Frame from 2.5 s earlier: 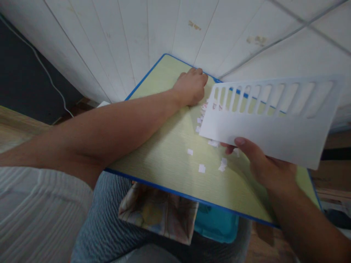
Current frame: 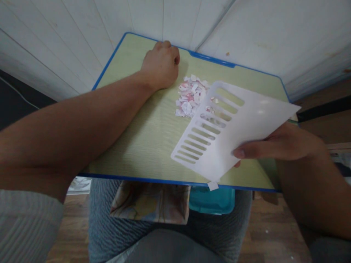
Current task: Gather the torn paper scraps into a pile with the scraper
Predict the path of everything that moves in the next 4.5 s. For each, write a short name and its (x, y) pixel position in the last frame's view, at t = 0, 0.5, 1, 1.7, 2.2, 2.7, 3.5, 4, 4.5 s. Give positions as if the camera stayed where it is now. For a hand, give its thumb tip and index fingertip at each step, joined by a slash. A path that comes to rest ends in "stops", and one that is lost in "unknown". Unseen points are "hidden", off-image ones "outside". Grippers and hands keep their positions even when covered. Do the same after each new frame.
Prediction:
white slotted plastic scraper: (226, 131) (239, 93) (246, 90) (226, 135) (227, 135) (243, 136) (267, 137) (258, 149) hidden
left hand: (171, 63)/(176, 64) (172, 64)/(178, 65) (172, 63)/(176, 64) (172, 65)/(176, 64) (172, 63)/(175, 64) (173, 63)/(175, 63) (176, 62)/(177, 62) (173, 63)/(173, 63) (151, 79)/(152, 75)
right hand: (226, 156)/(230, 150) (222, 124)/(227, 123) (231, 118)/(237, 119) (231, 158)/(229, 152) (235, 157)/(233, 150) unknown

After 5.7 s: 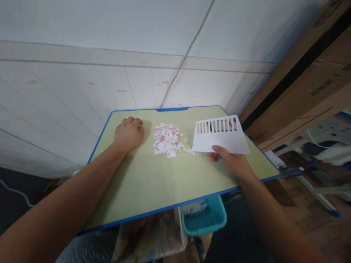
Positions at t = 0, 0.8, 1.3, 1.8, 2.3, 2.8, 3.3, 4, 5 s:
white slotted plastic scraper: (219, 136) (229, 143) (225, 148) (227, 147) (234, 144) (226, 160) (225, 158) (224, 164) (222, 168)
right hand: (210, 146)/(211, 153) (216, 154)/(220, 166) (212, 161)/(217, 167) (213, 161)/(216, 167) (221, 155)/(224, 165) (219, 173)/(225, 182) (216, 172)/(223, 181) (222, 179)/(227, 186) (220, 186)/(221, 188)

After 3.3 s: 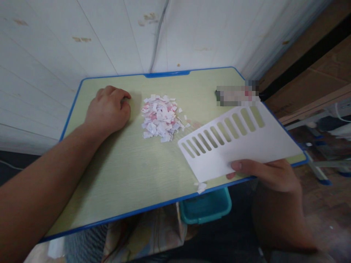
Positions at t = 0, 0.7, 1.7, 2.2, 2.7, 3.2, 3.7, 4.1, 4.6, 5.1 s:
white slotted plastic scraper: (239, 145) (240, 154) (234, 159) (242, 155) (240, 153) (237, 151) (237, 153) (238, 155) (248, 115) (223, 69)
right hand: (225, 162)/(233, 173) (235, 175)/(241, 185) (229, 181)/(231, 185) (233, 177)/(232, 178) unknown

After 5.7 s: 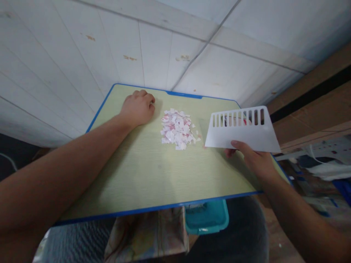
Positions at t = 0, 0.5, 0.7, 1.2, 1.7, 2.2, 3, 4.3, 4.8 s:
white slotted plastic scraper: (241, 131) (223, 155) (215, 162) (211, 166) (214, 150) (202, 154) (201, 160) (202, 162) (236, 145)
left hand: (151, 106)/(154, 103) (152, 105)/(155, 103) (153, 106)/(157, 103) (159, 104)/(158, 104) (158, 106)/(157, 103) (159, 106)/(157, 103) (153, 106)/(156, 105) (157, 105)/(159, 102) (150, 105)/(152, 105)
right hand: (229, 140)/(231, 153) (213, 166)/(214, 183) (203, 176)/(206, 194) (202, 184)/(206, 198) (201, 165)/(199, 179) (193, 169)/(196, 187) (194, 177)/(199, 192) (195, 179)/(200, 193) (228, 150)/(227, 148)

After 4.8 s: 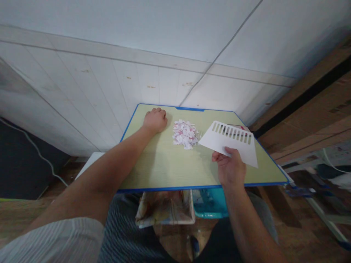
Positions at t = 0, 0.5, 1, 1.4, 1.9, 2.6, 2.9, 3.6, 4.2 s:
white slotted plastic scraper: (230, 142) (233, 129) (202, 130) (209, 137) (207, 144) (218, 126) (220, 123) (220, 123) (217, 130)
left hand: (164, 117)/(165, 117) (159, 125)/(159, 124) (165, 116)/(168, 114) (168, 115)/(171, 115) stops
right hand: (224, 146)/(224, 146) (218, 134)/(219, 137) (193, 142)/(196, 147) (202, 154)/(208, 160) (210, 162)/(215, 169) (203, 148)/(204, 152) (205, 141)/(210, 146) (204, 144)/(206, 151) (200, 152)/(201, 152)

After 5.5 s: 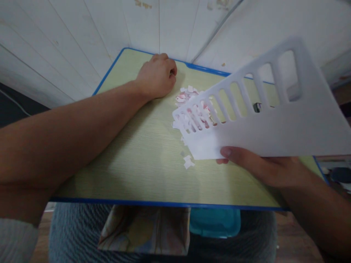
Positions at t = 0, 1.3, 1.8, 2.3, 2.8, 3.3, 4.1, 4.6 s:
white slotted plastic scraper: (261, 117) (235, 142) (228, 145) (231, 142) (237, 136) (249, 120) (239, 134) (228, 151)
right hand: (219, 152)/(225, 160) (226, 179)/(239, 191) (209, 189)/(210, 196) (209, 188)/(212, 193) (206, 184)/(208, 188) (208, 152)/(213, 165) (205, 175)/(214, 178) (206, 189)/(198, 178)

